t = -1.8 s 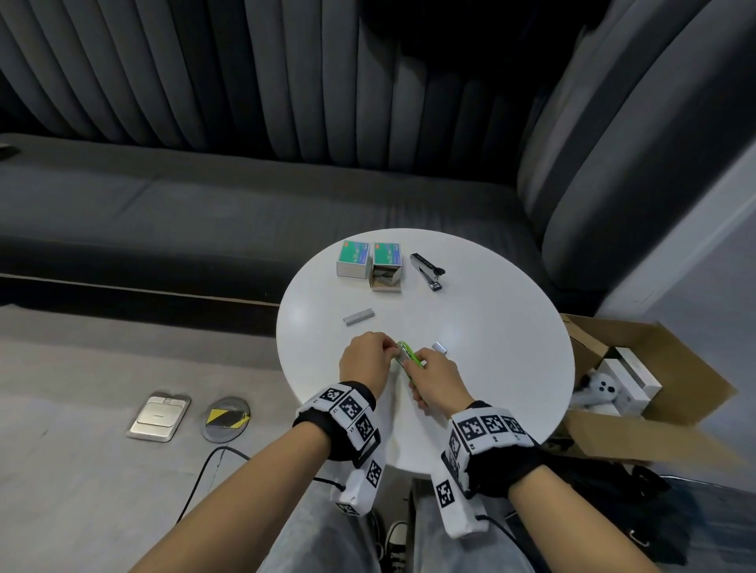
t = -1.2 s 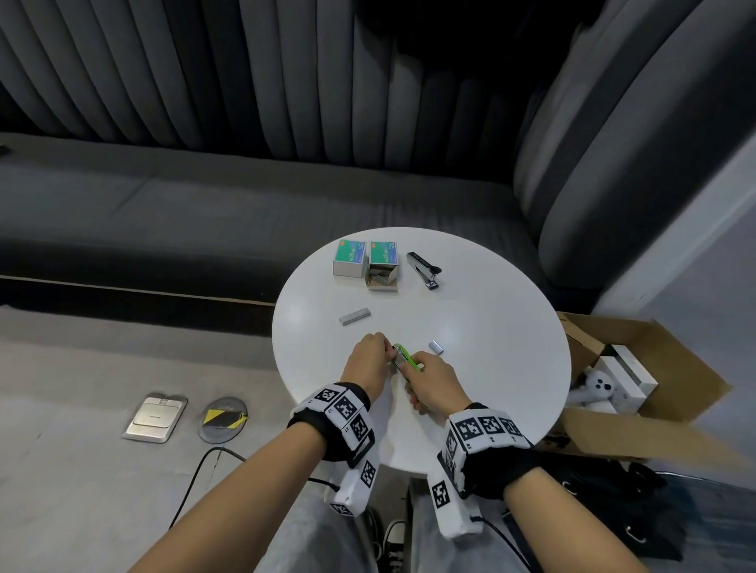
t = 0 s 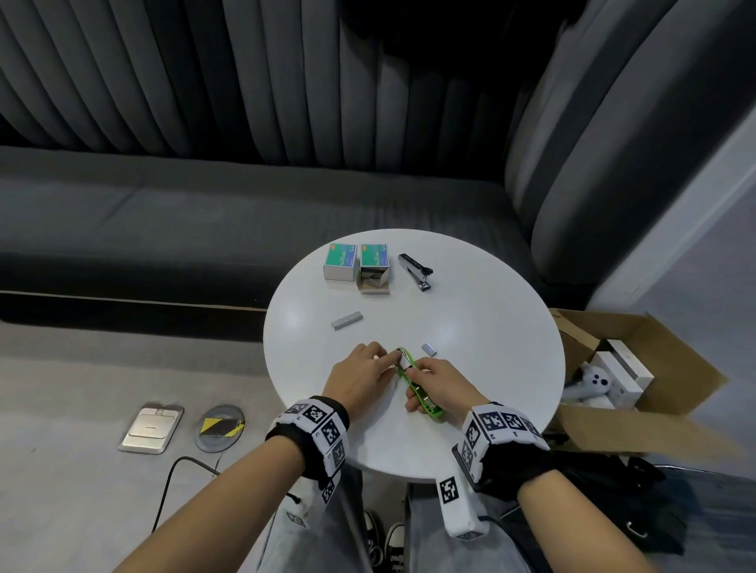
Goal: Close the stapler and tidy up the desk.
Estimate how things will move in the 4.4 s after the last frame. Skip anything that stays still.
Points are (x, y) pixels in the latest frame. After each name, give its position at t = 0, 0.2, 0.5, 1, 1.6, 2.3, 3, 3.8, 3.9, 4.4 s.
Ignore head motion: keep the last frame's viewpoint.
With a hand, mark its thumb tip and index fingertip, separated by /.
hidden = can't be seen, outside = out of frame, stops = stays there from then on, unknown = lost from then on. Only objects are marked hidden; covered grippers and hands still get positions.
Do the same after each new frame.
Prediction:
green stapler: (417, 385) (417, 385) (417, 384) (414, 385) (416, 372) (414, 371) (410, 370) (401, 367) (402, 367) (389, 369)
left hand: (394, 363)/(402, 346) (397, 362)/(403, 351) (395, 364)/(403, 347) (396, 368)/(396, 339) (393, 375)/(390, 368) (389, 379)/(388, 368) (390, 378)/(387, 368) (382, 385)/(373, 343) (382, 385)/(373, 343) (376, 387)/(368, 338)
right hand: (408, 367)/(406, 379) (407, 368)/(406, 379) (409, 366)/(405, 378) (408, 376)/(394, 372) (417, 387)/(419, 367) (425, 381)/(425, 359) (424, 376)/(424, 355) (414, 362)/(410, 339) (414, 363)/(411, 343) (391, 367)/(387, 349)

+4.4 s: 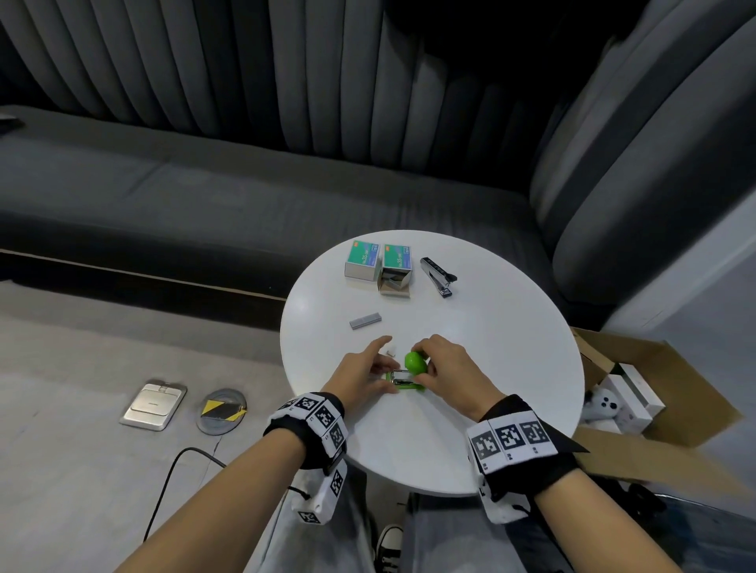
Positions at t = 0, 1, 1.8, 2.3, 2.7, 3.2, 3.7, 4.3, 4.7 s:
green stapler: (410, 372) (407, 372) (426, 370) (425, 381) (427, 368) (430, 377) (436, 375) (424, 369) (417, 367)
left hand: (396, 389)/(390, 339) (395, 389)/(395, 344) (400, 386)/(401, 353) (398, 380)/(401, 360) (399, 364)/(398, 345) (417, 369)/(416, 342) (426, 366)/(427, 349) (405, 361)/(407, 347) (399, 348)/(408, 340)
right hand: (414, 372)/(411, 352) (404, 381)/(398, 354) (428, 364)/(435, 350) (435, 392)/(438, 369) (435, 383)/(437, 369) (419, 354)/(418, 344) (431, 347)/(426, 344) (439, 397)/(441, 365) (437, 381)/(432, 367)

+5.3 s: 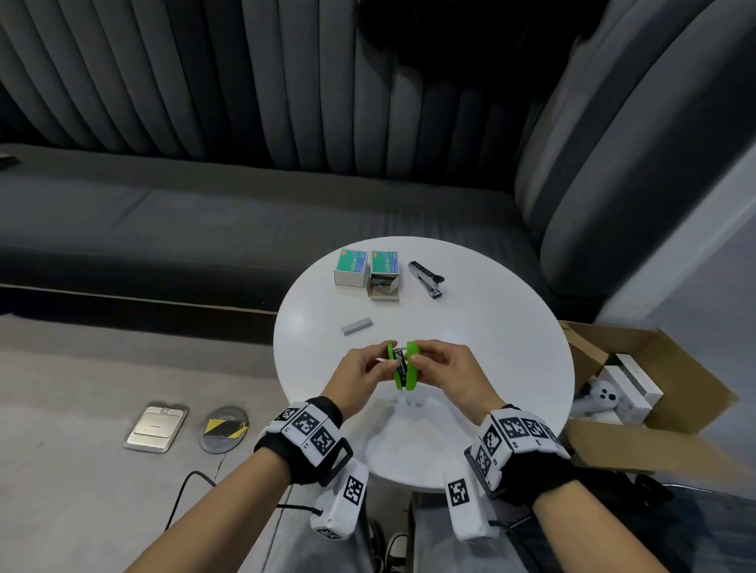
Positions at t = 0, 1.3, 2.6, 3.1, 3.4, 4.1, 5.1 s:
green stapler: (403, 366) (423, 384) (407, 391) (393, 369) (404, 376) (411, 372) (417, 370)
left hand: (396, 360)/(408, 345) (410, 364)/(418, 353) (390, 357)/(396, 354) (375, 348)/(381, 341) (393, 364)/(396, 348) (401, 357)/(404, 344) (424, 380)/(418, 350)
right hand: (411, 357)/(402, 347) (417, 350)/(412, 348) (414, 352)/(419, 357) (413, 378)/(414, 373) (418, 364)/(409, 360) (421, 372)/(409, 363) (406, 400)/(413, 363)

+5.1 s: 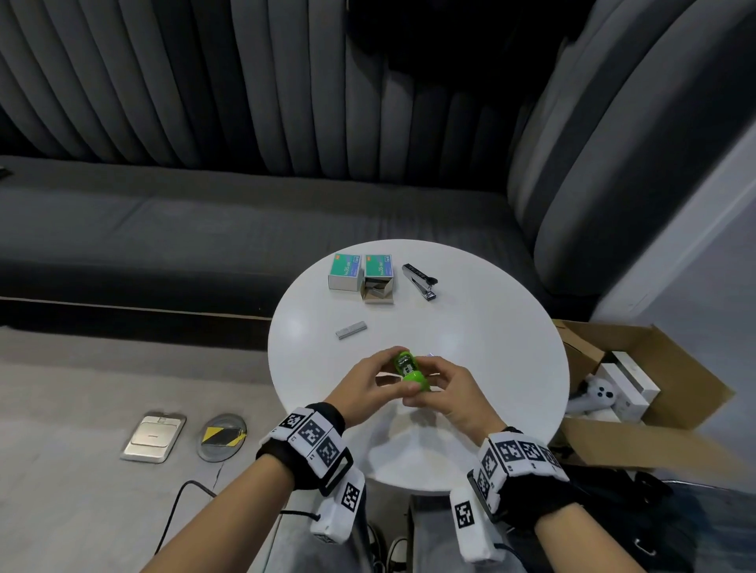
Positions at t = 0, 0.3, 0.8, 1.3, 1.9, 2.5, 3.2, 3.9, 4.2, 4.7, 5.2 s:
green stapler: (411, 372) (416, 375) (421, 377) (423, 371) (436, 367) (436, 365) (430, 372) (421, 384) (420, 375) (424, 379) (421, 384)
left hand: (418, 382)/(412, 352) (411, 382)/(414, 354) (415, 397)/(414, 352) (406, 361)/(410, 352) (421, 379)/(420, 350) (425, 383)/(417, 341) (414, 385)/(412, 352) (404, 388)/(412, 369) (387, 378)/(392, 355) (398, 381)/(403, 360) (397, 384)/(403, 362)
right hand: (401, 403)/(406, 365) (399, 402)/(416, 372) (405, 394)/(414, 356) (414, 377)/(415, 366) (448, 354)/(429, 343) (423, 376)/(431, 350) (419, 377)/(429, 360) (408, 394)/(416, 374) (439, 385)/(445, 370) (424, 377)/(427, 373) (425, 380)/(421, 377)

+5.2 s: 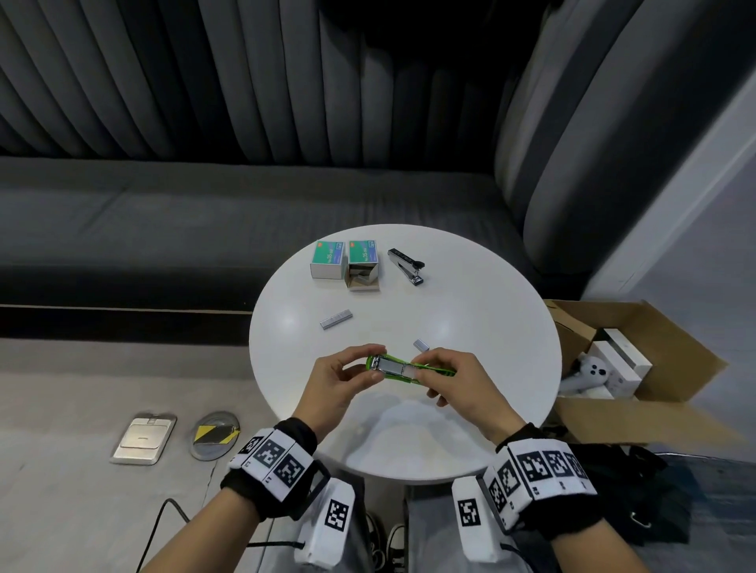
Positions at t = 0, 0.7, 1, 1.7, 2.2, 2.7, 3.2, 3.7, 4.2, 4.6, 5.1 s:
green stapler: (408, 371) (403, 375) (403, 379) (414, 379) (415, 381) (403, 390) (403, 393) (406, 393) (408, 395) (419, 384) (421, 384)
left hand: (383, 373)/(388, 350) (389, 378)/(395, 354) (382, 381)/(384, 352) (382, 379)/(384, 365) (387, 386)/(388, 380) (384, 385)/(371, 368) (396, 382)/(375, 373) (403, 378)/(389, 369) (414, 385)/(395, 364) (414, 383)/(405, 370) (418, 379)/(410, 365)
right hand: (412, 367)/(408, 364) (396, 368)/(418, 391) (404, 371)/(403, 382) (420, 395)/(421, 369) (420, 382)/(426, 366) (409, 394)/(415, 379) (410, 393)/(413, 377) (408, 396)/(410, 378) (390, 399)/(397, 380) (406, 379)/(418, 359) (416, 375)/(424, 356)

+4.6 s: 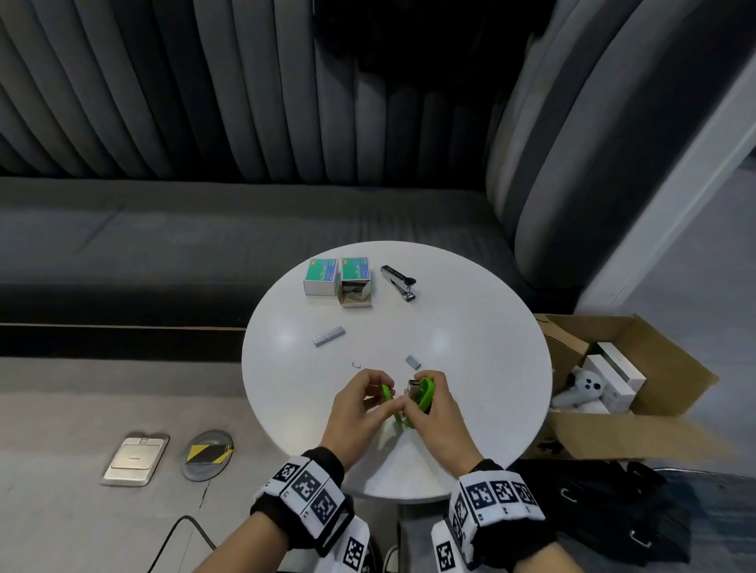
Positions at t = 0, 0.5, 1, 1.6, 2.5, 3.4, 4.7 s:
green stapler: (410, 401) (412, 400) (411, 396) (397, 391) (388, 399) (387, 398) (403, 386)
left hand: (404, 399)/(395, 387) (408, 396)/(400, 382) (408, 393)/(399, 378) (387, 401)/(383, 376) (382, 414)/(376, 387) (383, 414)/(373, 391) (377, 406)/(368, 372)
right hand: (397, 396)/(409, 375) (407, 391)/(415, 372) (409, 385)/(414, 373) (398, 404)/(402, 373) (394, 403)/(394, 398) (391, 405)/(390, 400) (405, 393)/(400, 376)

